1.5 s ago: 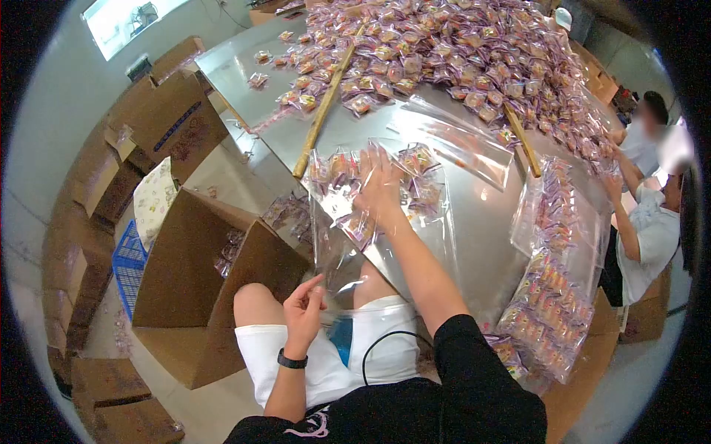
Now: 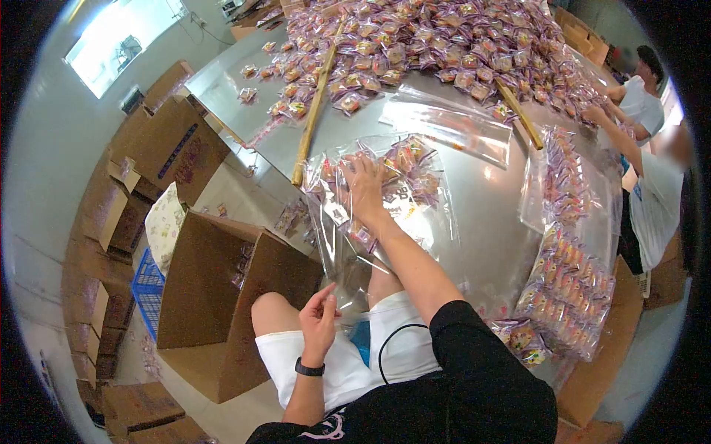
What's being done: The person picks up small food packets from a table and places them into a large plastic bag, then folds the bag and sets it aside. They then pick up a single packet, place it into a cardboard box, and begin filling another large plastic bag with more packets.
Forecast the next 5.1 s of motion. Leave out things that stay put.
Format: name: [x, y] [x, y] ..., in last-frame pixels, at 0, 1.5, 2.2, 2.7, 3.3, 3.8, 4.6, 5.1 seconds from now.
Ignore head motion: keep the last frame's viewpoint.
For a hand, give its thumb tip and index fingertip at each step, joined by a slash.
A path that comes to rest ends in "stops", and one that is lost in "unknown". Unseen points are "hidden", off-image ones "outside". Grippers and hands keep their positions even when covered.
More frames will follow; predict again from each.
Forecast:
purple-edged pastry packet: [423, 189] [426, 182] hidden hidden hidden [418, 184] [418, 184] [408, 157]
right hand: [337, 189]/[340, 166] [394, 175]/[399, 152] [404, 145]/[418, 147] [407, 152]/[415, 138] [401, 162]/[412, 144] [362, 193]/[346, 171] [369, 186]/[371, 151] [392, 171]/[399, 146]

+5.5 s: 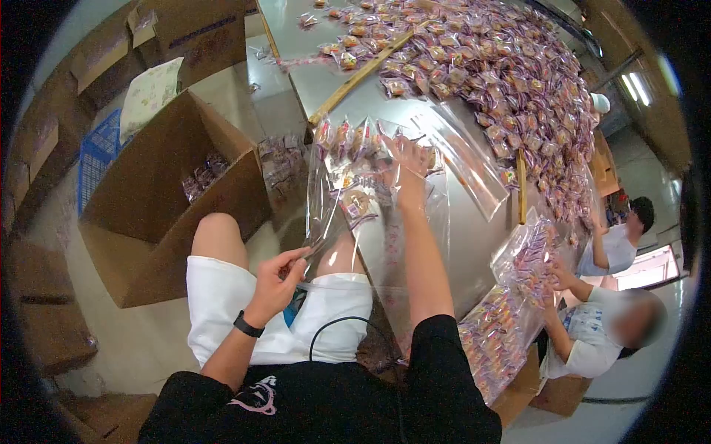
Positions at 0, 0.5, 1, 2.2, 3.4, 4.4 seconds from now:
large clear plastic bag: [378, 200] [377, 202] [377, 205] [367, 207] [360, 204] [356, 212]
purple-edged pastry packet: [420, 159] [421, 158] [419, 160] [416, 180] [404, 155] [415, 174]
left hand: [302, 262]/[308, 251] [301, 262]/[306, 250] [301, 263]/[307, 253] [297, 262]/[303, 253] [297, 264]/[302, 255] [290, 265]/[289, 262]
right hand: [381, 164]/[389, 138] [388, 167]/[403, 141] [392, 167]/[408, 147] [399, 185]/[427, 173] [391, 153]/[409, 141] [397, 171]/[431, 173]

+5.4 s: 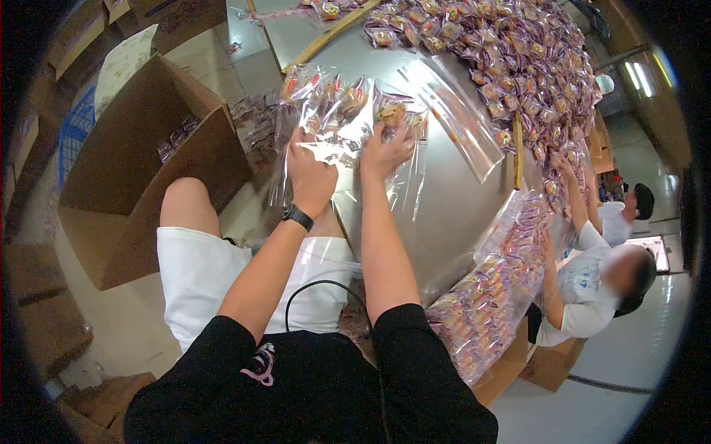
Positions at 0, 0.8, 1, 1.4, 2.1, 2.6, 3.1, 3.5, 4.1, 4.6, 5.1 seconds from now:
row of purple snack packets: [333, 95] [333, 95] [337, 94] [335, 91] [335, 90] [338, 90] [338, 93] [344, 92] [350, 95] [348, 96] [344, 96]
purple-edged pastry packet: [392, 117] [398, 118] [399, 121] [394, 119] [391, 117] [389, 115] [396, 119] [400, 117] [406, 118] [400, 118] [400, 116]
left hand: [327, 156]/[308, 122] [379, 119]/[363, 112] [377, 117]/[368, 113] [371, 112]/[367, 109] [375, 116]/[368, 104] [368, 114]/[363, 107] [387, 131]/[387, 107] [389, 136]/[390, 105] [376, 135]/[379, 113] [370, 152]/[385, 124] [372, 153]/[381, 120]
right hand: [381, 125]/[403, 114] [376, 120]/[407, 121] [375, 122]/[402, 123] [387, 130]/[407, 117] [376, 119]/[405, 112] [373, 118]/[397, 110] [388, 127]/[396, 122] [389, 132]/[404, 122] [396, 136]/[419, 131] [407, 129]/[416, 132] [402, 130]/[413, 129]

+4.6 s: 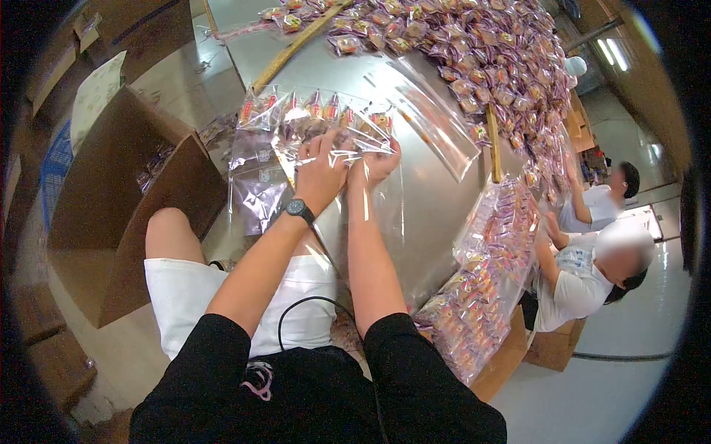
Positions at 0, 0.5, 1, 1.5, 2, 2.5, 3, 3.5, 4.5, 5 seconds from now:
purple-edged pastry packet: hidden hidden hidden [301, 156] [302, 155] [317, 156] [344, 147] [355, 144] [352, 149] [352, 135]
left hand: [341, 165]/[353, 136] [342, 166]/[348, 132] [336, 167]/[333, 123] [308, 156]/[296, 137] [307, 147]/[294, 131] [305, 147]/[298, 132] [325, 146]/[331, 119] [330, 134]/[335, 108] [330, 132]/[334, 109] [329, 131]/[329, 111]
right hand: [377, 138]/[387, 138] [371, 139]/[383, 136] [372, 138]/[388, 138] [359, 144]/[358, 145] [310, 158]/[318, 135] [309, 164]/[318, 135] [347, 156]/[356, 139] [342, 154]/[363, 139] [341, 158]/[364, 148] [339, 141]/[360, 139]

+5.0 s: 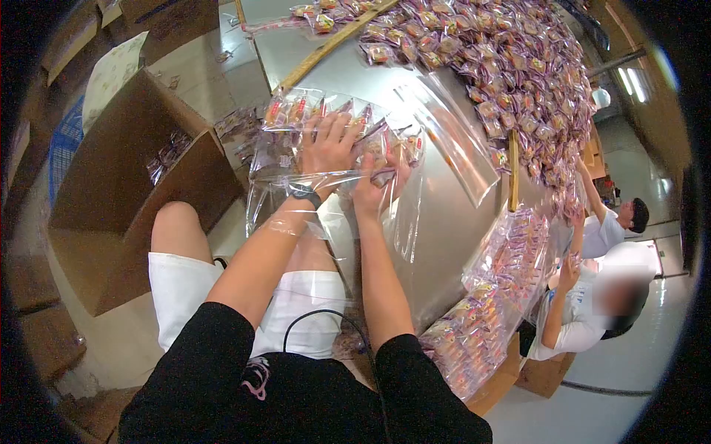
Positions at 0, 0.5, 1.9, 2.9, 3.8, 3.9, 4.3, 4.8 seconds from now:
purple-edged pastry packet: [380, 153] [372, 153] [383, 146] [392, 144] [391, 137] [390, 137] stops
left hand: [356, 145]/[358, 124] [356, 146]/[357, 120] [366, 161]/[378, 133] [361, 149]/[369, 124] [363, 147]/[365, 122] [364, 145]/[366, 123] [363, 146]/[367, 118] [365, 144]/[370, 129]
right hand: [366, 157]/[388, 158] [360, 161]/[383, 153] [369, 150]/[395, 131] [379, 149]/[385, 143] [388, 151]/[401, 141] [384, 155]/[391, 146] [377, 152]/[391, 135] [385, 161]/[390, 144]

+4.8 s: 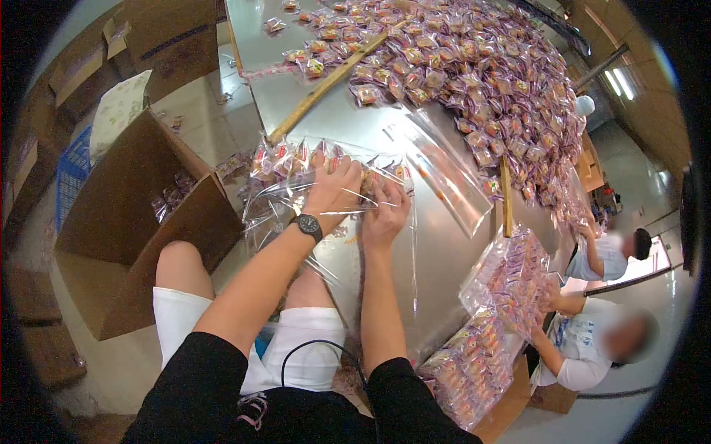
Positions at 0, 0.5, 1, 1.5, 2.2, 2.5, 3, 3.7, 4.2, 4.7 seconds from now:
large clear plastic bag: [329, 224] [328, 225] [328, 225] [328, 225] [326, 232] [338, 244] [343, 246] [353, 236] [338, 226] [352, 237]
row of purple snack packets: [328, 165] [327, 167] [327, 168] [327, 166] [325, 167] [331, 180] [342, 185] [348, 183] [346, 181] [359, 181]
handful of purple snack packets: [368, 95] [368, 95] [368, 95] [368, 95] [368, 95] [368, 95] [368, 95] [368, 95] [369, 104] [407, 254]
left hand: [355, 186]/[359, 171] [353, 181]/[357, 159] [354, 192]/[355, 164] [359, 188]/[366, 168] [342, 208]/[344, 191] [333, 219]/[325, 188] [340, 208]/[334, 176] [350, 212]/[352, 178] [351, 213]/[356, 180] [351, 213]/[354, 184]
right hand: [375, 201]/[379, 184] [364, 193]/[377, 173] [368, 192]/[380, 174] [375, 191]/[386, 178] [368, 192]/[380, 176] [379, 214]/[385, 201] [383, 224]/[399, 211] [370, 109]/[374, 83] [358, 114]/[363, 105] [429, 243]/[417, 238]

